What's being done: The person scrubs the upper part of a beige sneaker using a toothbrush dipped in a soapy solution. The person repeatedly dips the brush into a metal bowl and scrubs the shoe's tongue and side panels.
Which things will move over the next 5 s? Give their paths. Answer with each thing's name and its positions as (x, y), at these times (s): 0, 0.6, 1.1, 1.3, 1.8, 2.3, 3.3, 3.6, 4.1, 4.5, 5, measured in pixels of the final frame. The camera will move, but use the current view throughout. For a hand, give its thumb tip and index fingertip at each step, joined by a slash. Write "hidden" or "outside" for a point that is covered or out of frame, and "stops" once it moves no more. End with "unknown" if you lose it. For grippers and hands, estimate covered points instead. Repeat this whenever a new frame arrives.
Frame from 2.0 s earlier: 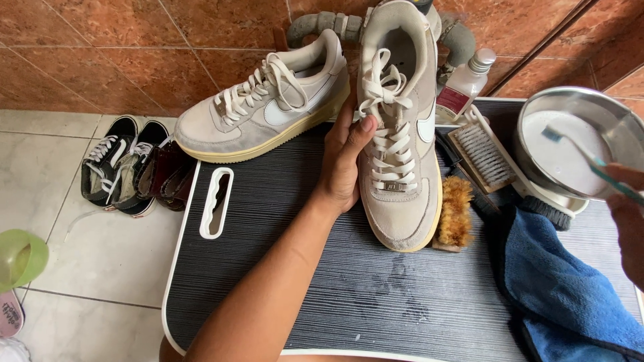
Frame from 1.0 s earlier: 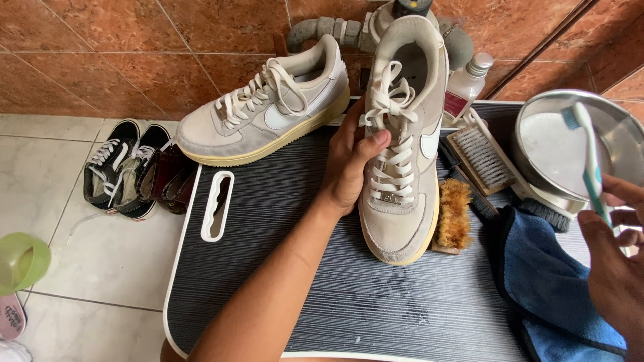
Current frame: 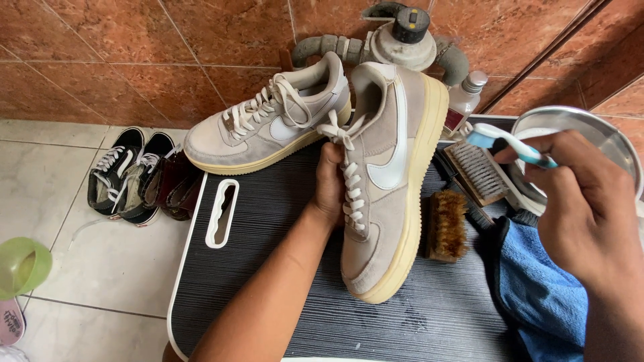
beige Nike sneaker: (387, 181) (391, 212) (372, 222) (368, 223) (384, 248) (389, 250) (398, 238) stops
white and teal toothbrush: (527, 152) (471, 123) (428, 149) (429, 142) (443, 158) (420, 167) (434, 139) (433, 145) (436, 154) (446, 135) (434, 153)
left hand: (337, 143)/(358, 141) (345, 149)/(379, 141) (352, 147)/(375, 149) (376, 161)/(379, 141) (377, 163)/(386, 145) (373, 165)/(391, 143) (378, 140)/(392, 132) (392, 151)/(398, 128) (387, 152)/(403, 129) (378, 151)/(393, 132) (384, 150)/(402, 132)
right hand: (536, 167)/(499, 159) (433, 115)/(460, 134) (394, 153)/(420, 150) (391, 152)/(424, 150) (400, 166)/(448, 172) (378, 182)/(419, 168) (386, 140)/(436, 142) (386, 152)/(429, 147) (387, 157)/(427, 153) (394, 141)/(435, 142) (388, 150)/(425, 152)

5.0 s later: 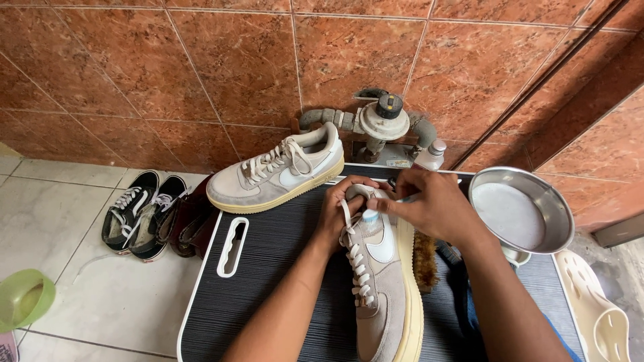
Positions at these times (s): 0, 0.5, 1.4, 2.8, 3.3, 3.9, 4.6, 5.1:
right hand: (371, 197)/(401, 199) (364, 208)/(395, 204) (371, 194)/(403, 194) (370, 187)/(405, 193) (372, 200)/(405, 201) stops

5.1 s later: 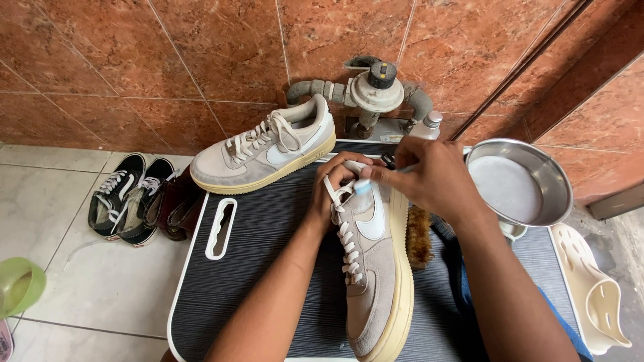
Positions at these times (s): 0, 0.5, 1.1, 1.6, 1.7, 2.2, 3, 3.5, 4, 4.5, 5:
white and teal toothbrush: (404, 171) (397, 181) (400, 184) (492, 147) (525, 158) (513, 182) (516, 175) (511, 186) (425, 156) (403, 159) (405, 165)
right hand: (365, 173)/(399, 172) (358, 182)/(391, 181) (356, 188)/(389, 182) (479, 148)/(499, 165) (523, 155)/(533, 166) (533, 185)/(515, 188) (531, 179)/(524, 178) (525, 183)/(514, 187) (434, 151)/(418, 154) (371, 163)/(396, 170) (371, 178)/(395, 177)

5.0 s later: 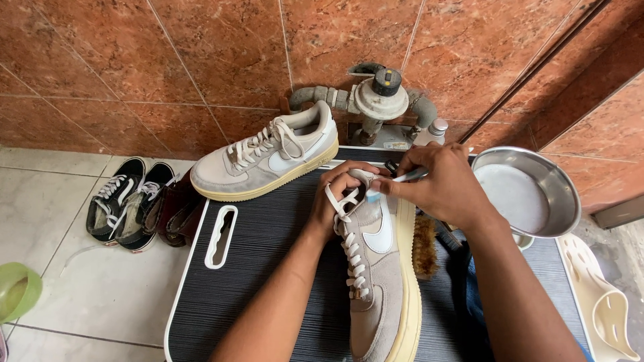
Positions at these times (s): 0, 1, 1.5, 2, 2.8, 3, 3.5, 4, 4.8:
white and teal toothbrush: (410, 176) (407, 183) (407, 175) (412, 177) (412, 180) (406, 190) (402, 202) (412, 183) (412, 181)
left hand: (359, 179)/(380, 165) (358, 179)/(379, 166) (355, 178)/(378, 168) (355, 178)/(379, 170) (355, 181)/(380, 174) (355, 181)/(380, 174) (374, 197)/(379, 174) (355, 179)/(379, 172) (356, 179)/(380, 173)
right hand: (375, 189)/(399, 188) (371, 193)/(399, 191) (367, 185)/(397, 184) (372, 186)/(399, 186) (373, 188)/(407, 193) (365, 203)/(399, 199) (358, 209)/(390, 205) (366, 191)/(403, 195) (367, 188)/(406, 193)

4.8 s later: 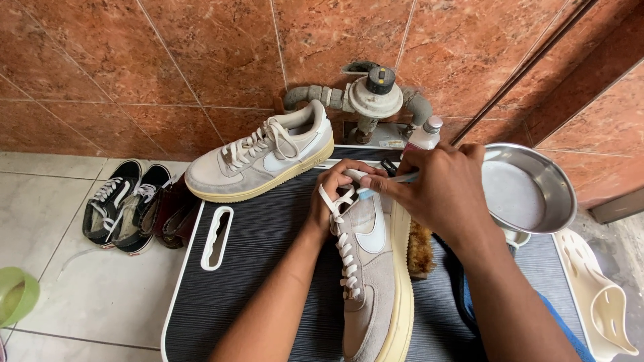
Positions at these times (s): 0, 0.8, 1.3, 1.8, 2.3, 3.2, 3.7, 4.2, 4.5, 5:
white and teal toothbrush: (406, 178) (404, 184) (399, 189) (402, 193) (398, 193) (399, 179) (406, 170) (400, 187) (408, 193) (408, 186)
right hand: (361, 186)/(401, 191) (362, 195)/(399, 196) (361, 196)/(395, 197) (360, 207)/(393, 200) (359, 221)/(387, 204) (361, 196)/(402, 171) (366, 180)/(405, 167) (360, 199)/(393, 190) (370, 208)/(403, 197) (370, 198)/(405, 187)

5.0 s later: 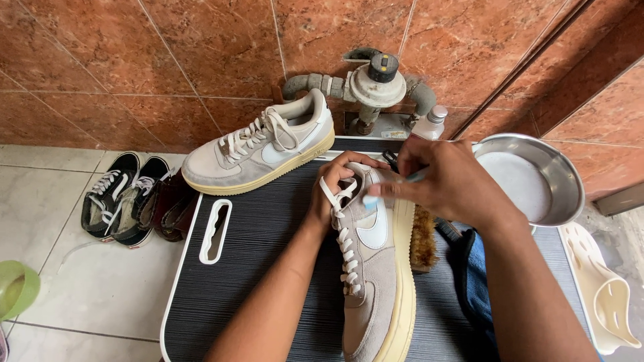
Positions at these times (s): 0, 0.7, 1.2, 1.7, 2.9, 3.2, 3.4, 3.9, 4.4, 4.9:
white and teal toothbrush: (412, 179) (410, 181) (417, 178) (396, 190) (523, 168) (522, 183) (527, 172) (519, 180) (529, 169) (407, 181)
right hand: (372, 191)/(408, 180) (368, 199)/(407, 184) (372, 200)/(411, 178) (355, 213)/(393, 188) (538, 170)/(525, 170) (543, 188)/(520, 182) (549, 176)/(533, 167) (550, 187)/(524, 171) (549, 178)/(530, 166) (411, 176)/(398, 183)

